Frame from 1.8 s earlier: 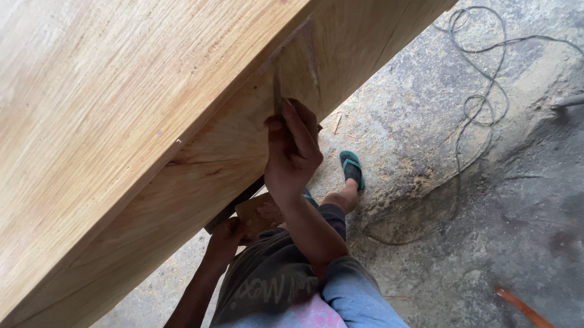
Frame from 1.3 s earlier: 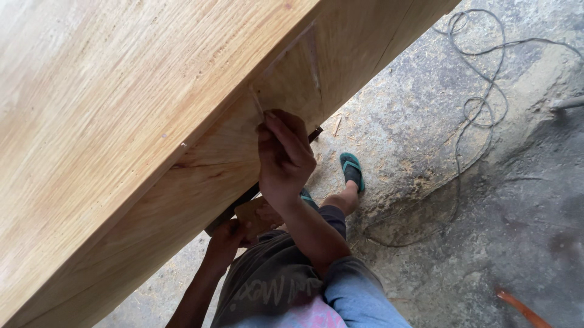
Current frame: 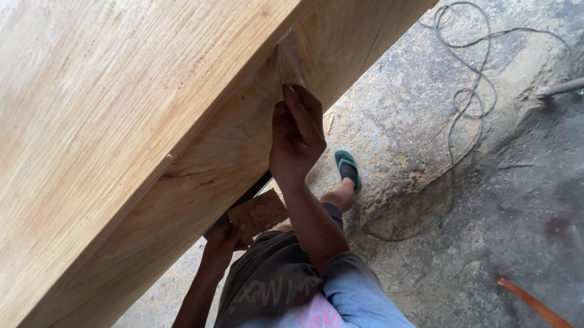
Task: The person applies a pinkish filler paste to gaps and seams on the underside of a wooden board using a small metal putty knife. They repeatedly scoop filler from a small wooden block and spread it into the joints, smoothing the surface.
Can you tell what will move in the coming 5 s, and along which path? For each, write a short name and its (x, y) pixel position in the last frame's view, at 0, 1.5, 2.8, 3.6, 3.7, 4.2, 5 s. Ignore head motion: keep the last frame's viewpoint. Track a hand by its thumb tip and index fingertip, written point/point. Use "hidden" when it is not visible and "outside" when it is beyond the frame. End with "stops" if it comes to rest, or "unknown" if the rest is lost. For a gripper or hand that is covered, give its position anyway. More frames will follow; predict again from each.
small metal putty knife: (283, 82) (329, 78) (366, 81) (489, 274) (500, 248) (501, 205) (491, 233)
small wooden block with pink filler: (258, 214) (263, 211) (275, 206) (335, 188) (349, 186) (311, 215) (283, 319)
left hand: (240, 226)/(246, 226) (245, 222)/(250, 226) (257, 218)/(263, 226) (321, 200)/(327, 208) (336, 198)/(339, 207) (301, 238)/(307, 238) (273, 318)/(284, 320)
right hand: (279, 109)/(286, 90) (338, 92)/(339, 78) (388, 88)/(376, 81) (460, 254)/(469, 259) (470, 229)/(476, 228) (471, 195)/(475, 197) (452, 223)/(453, 229)

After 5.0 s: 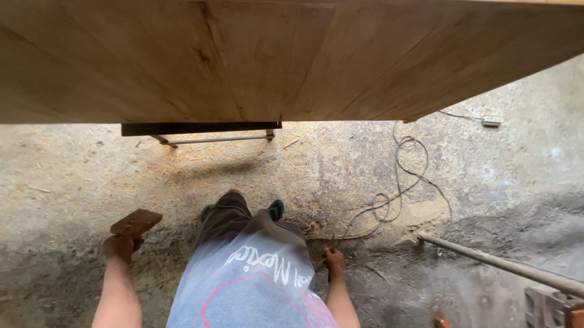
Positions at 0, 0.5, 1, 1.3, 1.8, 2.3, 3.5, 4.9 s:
small metal putty knife: (333, 247) (295, 174) (265, 71) (269, 130) (231, 134) (194, 138) outside outside
small wooden block with pink filler: (137, 223) (124, 238) (104, 260) (86, 268) (54, 256) (32, 219) outside outside
left hand: (129, 216)/(136, 226) (118, 233)/(130, 245) (103, 253)/(109, 258) (83, 265)/(92, 273) (48, 256)/(58, 262) (22, 242)/(40, 241) outside outside
right hand: (317, 226)/(315, 233) (286, 166)/(286, 161) (261, 70)/(258, 62) (260, 135)/(260, 135) (224, 246)/(226, 259) (192, 145)/(194, 138) outside outside

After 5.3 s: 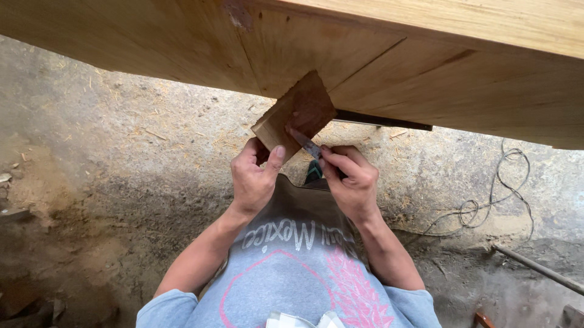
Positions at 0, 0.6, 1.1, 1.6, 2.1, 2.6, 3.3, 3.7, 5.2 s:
small metal putty knife: (310, 147) (375, 121) (407, 66) (434, 74) (426, 69) (444, 62) (417, 71) (433, 64) (430, 66)
small wooden block with pink filler: (294, 116) (290, 123) (279, 142) (266, 148) (266, 146) (260, 143) (256, 146) (258, 146) (250, 148)
left hand: (282, 147)/(278, 143) (274, 155)/(272, 150) (265, 171)/(262, 165) (254, 175)/(250, 171) (254, 173)/(250, 171) (249, 171)/(246, 166) (245, 172)/(242, 170) (247, 174)/(244, 172) (239, 174)/(237, 176)
right hand: (326, 157)/(326, 149) (379, 135)/(388, 126) (400, 80)/(401, 75) (432, 82)/(426, 80) (429, 81)/(426, 71) (447, 75)/(446, 67) (419, 79)/(414, 75) (434, 82)/(434, 76) (435, 79)/(432, 70)

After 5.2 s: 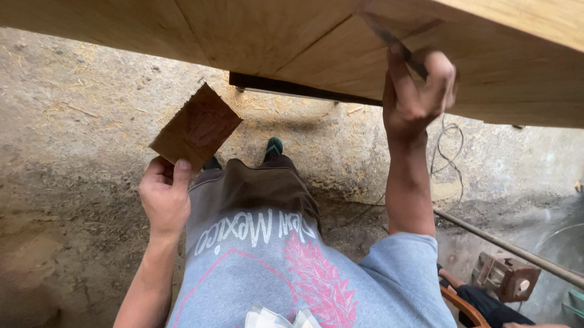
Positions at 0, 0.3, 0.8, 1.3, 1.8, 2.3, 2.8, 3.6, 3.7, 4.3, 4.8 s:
small metal putty knife: (392, 41) (401, 41) (399, 37) (380, 43) (390, 56) (401, 34) (430, 30) (411, 36) (392, 37) (416, 32) (265, 123)
small wooden block with pink filler: (196, 128) (197, 128) (197, 123) (200, 123) (196, 123) (193, 125) (190, 123) (199, 123) (200, 121) (202, 120) (214, 99)
left hand: (184, 160)/(183, 161) (184, 160)/(182, 157) (183, 151)/(182, 154) (187, 152)/(186, 152) (184, 154)/(183, 153) (180, 155)/(181, 155) (178, 155)/(178, 154) (186, 152)/(186, 153) (188, 151)/(187, 151) (187, 151)/(191, 155) (205, 139)/(204, 133)
right hand: (396, 55)/(395, 46) (403, 56)/(404, 46) (402, 62)/(404, 47) (385, 56)/(379, 51) (394, 66)/(393, 59) (425, 51)/(407, 36) (435, 50)/(435, 36) (421, 51)/(418, 39) (413, 50)/(408, 37) (414, 57)/(406, 53) (275, 133)/(268, 121)

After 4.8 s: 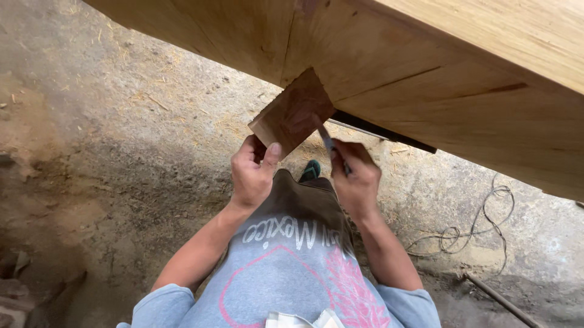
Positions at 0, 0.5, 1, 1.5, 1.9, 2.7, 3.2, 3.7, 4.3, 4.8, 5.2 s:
small metal putty knife: (328, 143) (313, 148) (325, 147) (330, 140) (335, 149) (317, 138) (311, 158) (320, 155) (337, 159) (355, 158) (448, 94)
small wooden block with pink filler: (292, 114) (292, 115) (307, 117) (310, 126) (293, 119) (305, 113) (297, 110) (300, 108) (303, 112) (299, 110) (296, 123)
left hand: (277, 147)/(274, 142) (279, 145)/(275, 143) (292, 148)/(286, 141) (290, 153)/(284, 148) (276, 145)/(273, 146) (282, 130)/(291, 133) (275, 126)/(285, 129) (275, 136)/(285, 131) (283, 143)/(284, 138) (279, 141)/(280, 137) (279, 150)/(277, 146)
right hand: (335, 153)/(333, 142) (326, 158)/(321, 147) (337, 155)/(334, 148) (330, 155)/(327, 151) (346, 159)/(346, 149) (324, 156)/(321, 146) (317, 179)/(311, 170) (327, 160)/(325, 161) (345, 170)/(350, 164) (361, 169)/(364, 160) (444, 115)/(449, 104)

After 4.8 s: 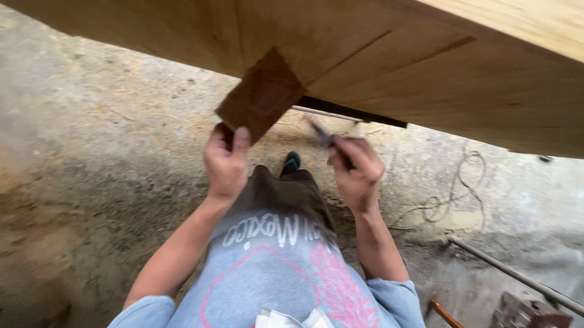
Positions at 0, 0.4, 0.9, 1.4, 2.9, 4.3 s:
small metal putty knife: (325, 138) (405, 61) (399, 52) (429, 57) (417, 68) (410, 71)
small wooden block with pink filler: (261, 96) (261, 111) (255, 118) (256, 118) (246, 117) (244, 117)
left hand: (245, 130)/(246, 127) (246, 140)/(246, 137) (242, 146)/(240, 142) (242, 144)/(241, 144) (233, 143)/(232, 147) (229, 142)/(231, 148)
right hand: (332, 148)/(334, 139) (404, 82)/(407, 70) (391, 64)/(393, 58) (430, 72)/(432, 61) (416, 78)/(418, 70) (413, 84)/(413, 78)

